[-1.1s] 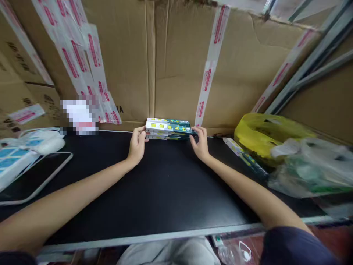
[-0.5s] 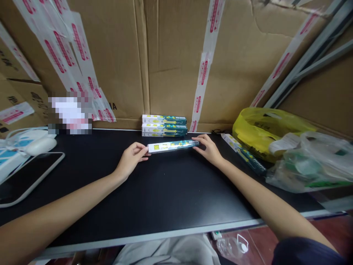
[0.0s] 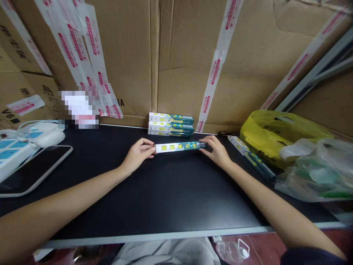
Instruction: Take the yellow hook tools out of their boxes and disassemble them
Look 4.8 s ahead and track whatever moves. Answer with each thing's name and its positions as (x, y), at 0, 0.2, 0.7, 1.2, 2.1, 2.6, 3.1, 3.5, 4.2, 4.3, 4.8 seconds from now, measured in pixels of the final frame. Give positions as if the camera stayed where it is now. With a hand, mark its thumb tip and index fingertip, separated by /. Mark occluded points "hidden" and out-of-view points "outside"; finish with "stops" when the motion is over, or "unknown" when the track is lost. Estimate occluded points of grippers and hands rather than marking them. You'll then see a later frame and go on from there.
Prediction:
long white and teal box: (180, 146) (180, 147) (179, 148) (177, 155) (182, 147) (181, 148) (179, 151) (179, 148) (183, 146) (188, 148) (205, 142)
yellow spring scale with hook: hidden hidden hidden hidden hidden hidden hidden hidden (173, 148) (168, 151) (163, 145)
left hand: (157, 148)/(153, 145) (157, 150)/(152, 146) (155, 151)/(154, 145) (159, 155)/(158, 150) (158, 156)/(162, 154) (160, 155)/(160, 145) (162, 159)/(160, 159) (159, 154)/(151, 157) (159, 154)/(158, 146) (156, 152)/(157, 146) (151, 145)/(152, 141)
right hand: (201, 148)/(200, 141) (201, 149)/(199, 142) (201, 148)/(197, 141) (194, 156)/(190, 146) (196, 152)/(192, 143) (196, 153)/(192, 146) (195, 155)/(191, 147) (197, 154)/(193, 147) (199, 152)/(195, 145) (203, 150)/(200, 143) (219, 146)/(216, 141)

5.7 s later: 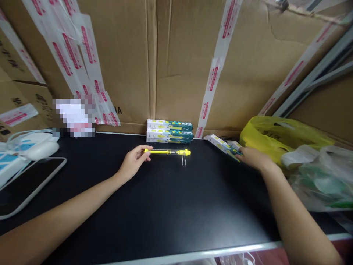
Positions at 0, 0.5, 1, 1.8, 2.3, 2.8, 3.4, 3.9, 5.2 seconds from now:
long white and teal box: (230, 149) (233, 153) (234, 158) stops
yellow spring scale with hook: (166, 152) (168, 154) (172, 157) (159, 170) (155, 169) stops
small yellow screw cap: (189, 152) (190, 155) (196, 157) (189, 164) (184, 165) (182, 164) (185, 166) (184, 169) (183, 169)
metal wire loop handle: (184, 160) (185, 163) (191, 166) (176, 170) (174, 168) (171, 167) (173, 169) (171, 170) (170, 171)
left hand: (151, 152)/(152, 149) (152, 154)/(154, 150) (155, 157)/(157, 153) (167, 172)/(177, 164) (165, 170)/(173, 161) (164, 170)/(171, 161) (163, 171)/(171, 162) (162, 172)/(170, 164) (160, 172)/(170, 164)
right hand: (236, 156)/(238, 156) (236, 156)/(236, 154) (189, 159)/(185, 156) (181, 159)/(183, 162) (184, 158)/(184, 162) (183, 161)/(182, 158) (185, 161)/(186, 172) (182, 169)/(185, 171) (182, 172)/(184, 174)

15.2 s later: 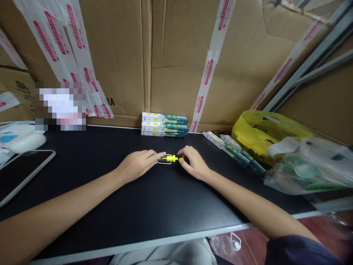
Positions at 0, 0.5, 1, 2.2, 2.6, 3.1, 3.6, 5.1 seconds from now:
yellow spring scale with hook: (148, 161) (148, 160) (150, 162) (148, 165) (147, 165) (146, 164) (150, 169) (147, 172)
metal wire loop handle: (164, 161) (166, 165) (170, 165) (171, 167) (170, 167) (170, 166) (172, 176) (173, 177)
left hand: (156, 162)/(164, 153) (153, 159)/(163, 152) (157, 162)/(168, 155) (157, 165)/(169, 157) (158, 166)/(169, 157) (158, 163)/(166, 152) (165, 171)/(166, 161) (165, 174)/(167, 168)
right hand: (180, 160)/(178, 157) (179, 161)/(179, 161) (168, 168)/(168, 166) (170, 170)/(173, 173) (171, 171)/(173, 175) (173, 165)/(172, 166) (174, 169)/(170, 165) (174, 170)/(168, 170)

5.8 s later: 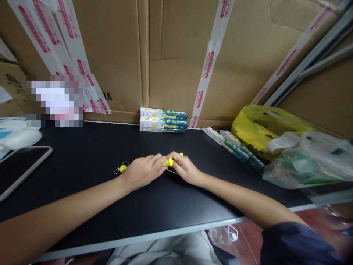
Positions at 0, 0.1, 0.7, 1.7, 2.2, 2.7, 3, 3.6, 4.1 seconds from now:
metal wire loop handle: (172, 169) (171, 168) (168, 167) (171, 170) (172, 169) (176, 172) (178, 168) (178, 162) (165, 156)
left hand: (165, 166)/(165, 159) (163, 164)/(163, 158) (162, 162)/(163, 158) (165, 164)/(165, 159) (164, 165)/(164, 160) (166, 169)/(167, 162) (166, 170)/(166, 163) (165, 169)/(164, 161) (164, 172)/(166, 166)
right hand: (170, 161)/(166, 164) (171, 161)/(169, 160) (167, 170)/(169, 170) (168, 164)/(169, 162) (170, 160)/(165, 162) (171, 163)/(168, 166) (176, 163)/(171, 164) (179, 166)/(179, 160) (169, 161)/(171, 162)

